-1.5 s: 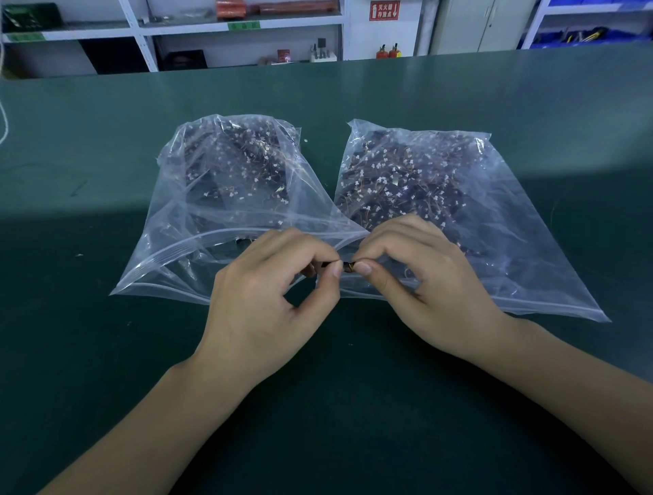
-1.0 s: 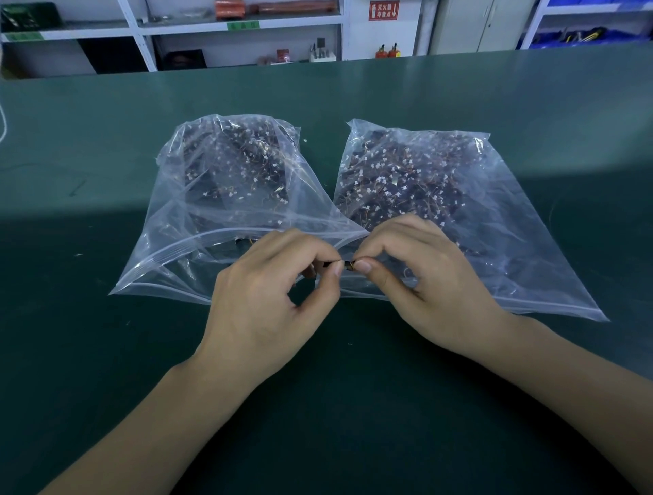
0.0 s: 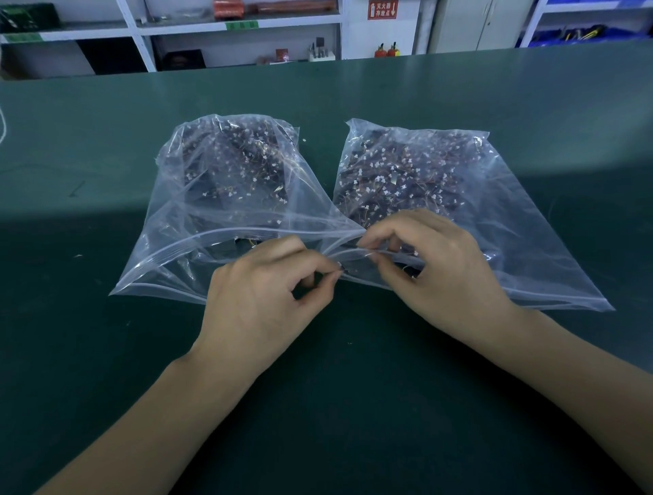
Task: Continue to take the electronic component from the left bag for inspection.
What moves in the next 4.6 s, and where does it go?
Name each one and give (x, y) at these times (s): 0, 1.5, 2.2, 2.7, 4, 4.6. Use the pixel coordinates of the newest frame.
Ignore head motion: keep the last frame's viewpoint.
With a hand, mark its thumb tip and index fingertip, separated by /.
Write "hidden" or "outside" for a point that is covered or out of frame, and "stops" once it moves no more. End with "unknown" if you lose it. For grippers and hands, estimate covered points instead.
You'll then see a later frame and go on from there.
small black wired component: hidden hidden (349, 271) (351, 261) (347, 260) (361, 259)
left hand: (330, 273)/(330, 278) (299, 254)/(274, 273) (335, 262)/(339, 261) (348, 276)/(335, 242) (341, 270)/(340, 242) (333, 266)/(341, 261)
right hand: (381, 254)/(371, 245) (346, 290)/(355, 264) (357, 262)/(365, 271) (361, 256)/(366, 264) (358, 260)/(356, 259) (388, 263)/(374, 251)

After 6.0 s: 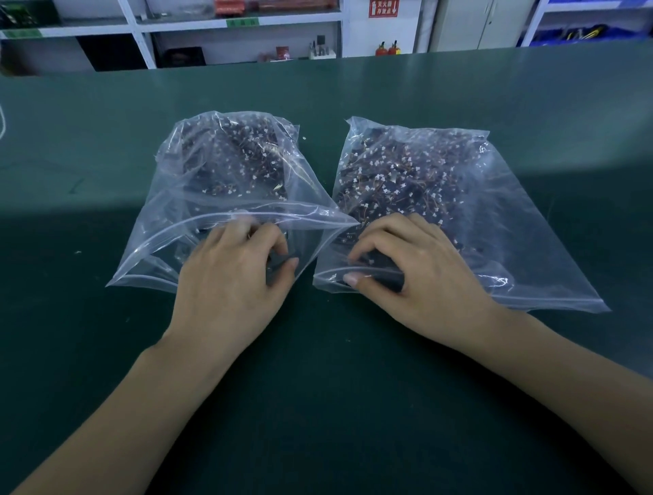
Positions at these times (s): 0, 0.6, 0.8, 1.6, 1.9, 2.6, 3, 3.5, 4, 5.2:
small black wired component: hidden (270, 266) (282, 261) (350, 261) (350, 248) (353, 249) (352, 250) (351, 250) (357, 254) hidden
left hand: (290, 262)/(276, 261) (282, 268)/(282, 265) (289, 269)/(292, 261) (345, 264)/(332, 230) (337, 256)/(333, 265) (340, 260)/(330, 265) (343, 262)/(330, 270) (343, 262)/(328, 271) (329, 258)/(329, 255) (351, 291)/(311, 289)
right hand: (352, 275)/(359, 261) (370, 286)/(357, 266) (355, 271)/(363, 263) (349, 277)/(357, 277) (358, 258)/(361, 257) (359, 257)/(358, 255) (358, 260)/(358, 258) (357, 258)/(356, 256) (363, 285)/(351, 248) (368, 273)/(357, 265)

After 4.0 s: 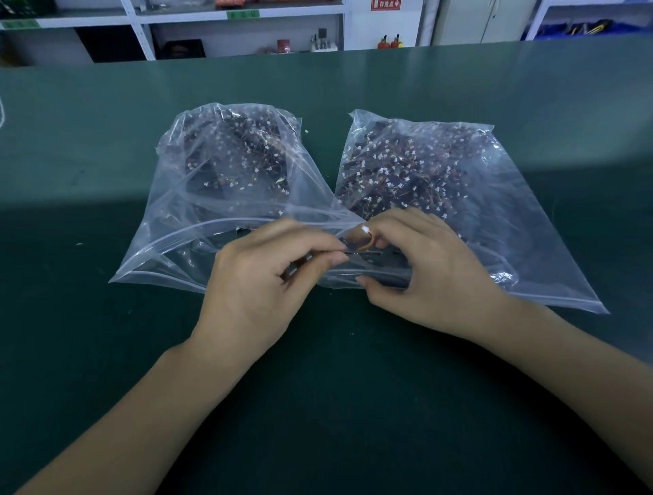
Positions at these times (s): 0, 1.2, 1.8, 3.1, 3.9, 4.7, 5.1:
small black wired component: hidden hidden hidden (352, 258) (354, 241) stops
left hand: (334, 250)/(333, 247) (355, 284)/(315, 281) (279, 251)/(269, 242) (331, 250)/(346, 243) (338, 245)/(327, 253) (341, 250)/(330, 256) (340, 252)/(329, 256)
right hand: (367, 278)/(355, 241) (372, 266)/(361, 258) (348, 283)/(356, 266) (358, 260)/(357, 249) (362, 252)/(363, 253) stops

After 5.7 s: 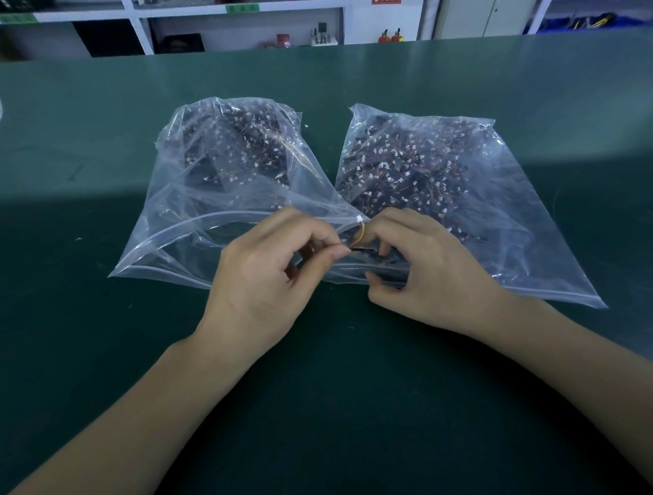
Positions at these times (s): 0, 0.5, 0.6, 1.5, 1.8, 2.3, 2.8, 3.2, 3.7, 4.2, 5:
small black wired component: hidden hidden hidden hidden hidden hidden (347, 251) (346, 234) (350, 232) (348, 240) (347, 242)
left hand: (337, 244)/(330, 248) (337, 259)/(335, 262) (342, 262)/(342, 264) (367, 275)/(356, 258) (312, 241)/(282, 270) (279, 245)/(279, 234) (333, 241)/(339, 239) (319, 227)/(326, 225) (323, 233)/(333, 229) (339, 246)/(335, 240) (337, 249)/(333, 247)
right hand: (373, 276)/(361, 250) (384, 254)/(377, 243) (383, 251)/(380, 242) (374, 251)/(373, 243) (378, 253)/(374, 246) (357, 263)/(369, 246) (359, 254)/(363, 228) (366, 244)/(366, 242) (371, 234)/(370, 231) (374, 237)/(375, 237) (371, 238)/(372, 238)

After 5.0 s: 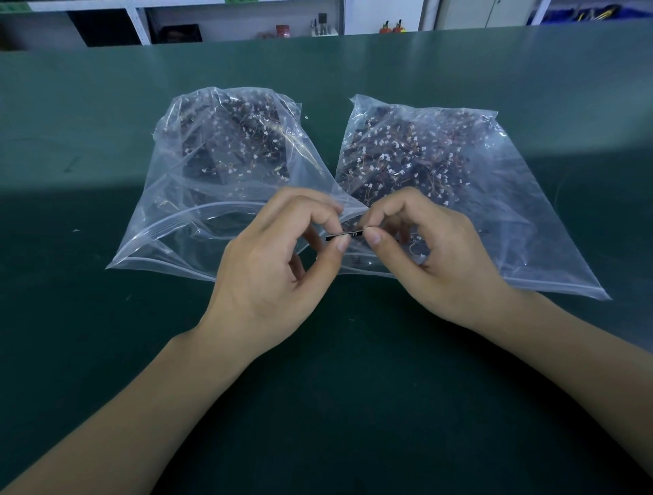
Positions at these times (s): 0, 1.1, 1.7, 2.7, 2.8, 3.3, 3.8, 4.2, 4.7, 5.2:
small black wired component: (347, 234) (351, 247) (367, 255) hidden hidden hidden hidden hidden hidden hidden
small black wired component: hidden hidden hidden hidden hidden (265, 232) (299, 227) (345, 228) (349, 229) (349, 234)
left hand: (337, 241)/(332, 238) (331, 249)/(334, 252) (348, 265)/(353, 266) (265, 234)/(269, 205) (270, 235)/(277, 211) (264, 239)/(277, 227) (301, 223)/(312, 220) (323, 231)/(334, 215) (333, 230)/(333, 227) (337, 239)/(335, 238)
right hand: (372, 230)/(372, 230) (380, 241)/(366, 222) (377, 247)/(362, 225) (378, 241)/(365, 228) (377, 242)/(364, 228) (376, 243)/(364, 229) (366, 250)/(357, 223) (367, 229)/(366, 232) (365, 233)/(369, 228) (365, 235)/(369, 236)

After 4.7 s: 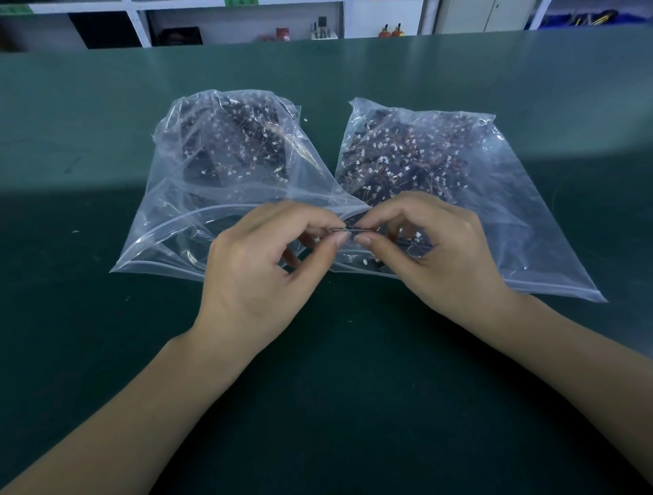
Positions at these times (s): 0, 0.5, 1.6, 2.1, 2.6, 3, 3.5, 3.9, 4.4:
left hand: (333, 232)/(332, 229) (336, 241)/(334, 239) (337, 243)/(335, 245) (328, 242)/(324, 242) (338, 259)/(339, 261) (370, 272)/(361, 261) (339, 239)/(307, 273) (264, 236)/(260, 240) (280, 236)/(284, 227)
right hand: (364, 234)/(367, 230) (364, 236)/(367, 238) (362, 243)/(366, 243) (381, 257)/(364, 231) (382, 254)/(368, 241) (379, 260)/(365, 247) (371, 260)/(363, 244) (355, 263)/(358, 248) (359, 255)/(361, 242)

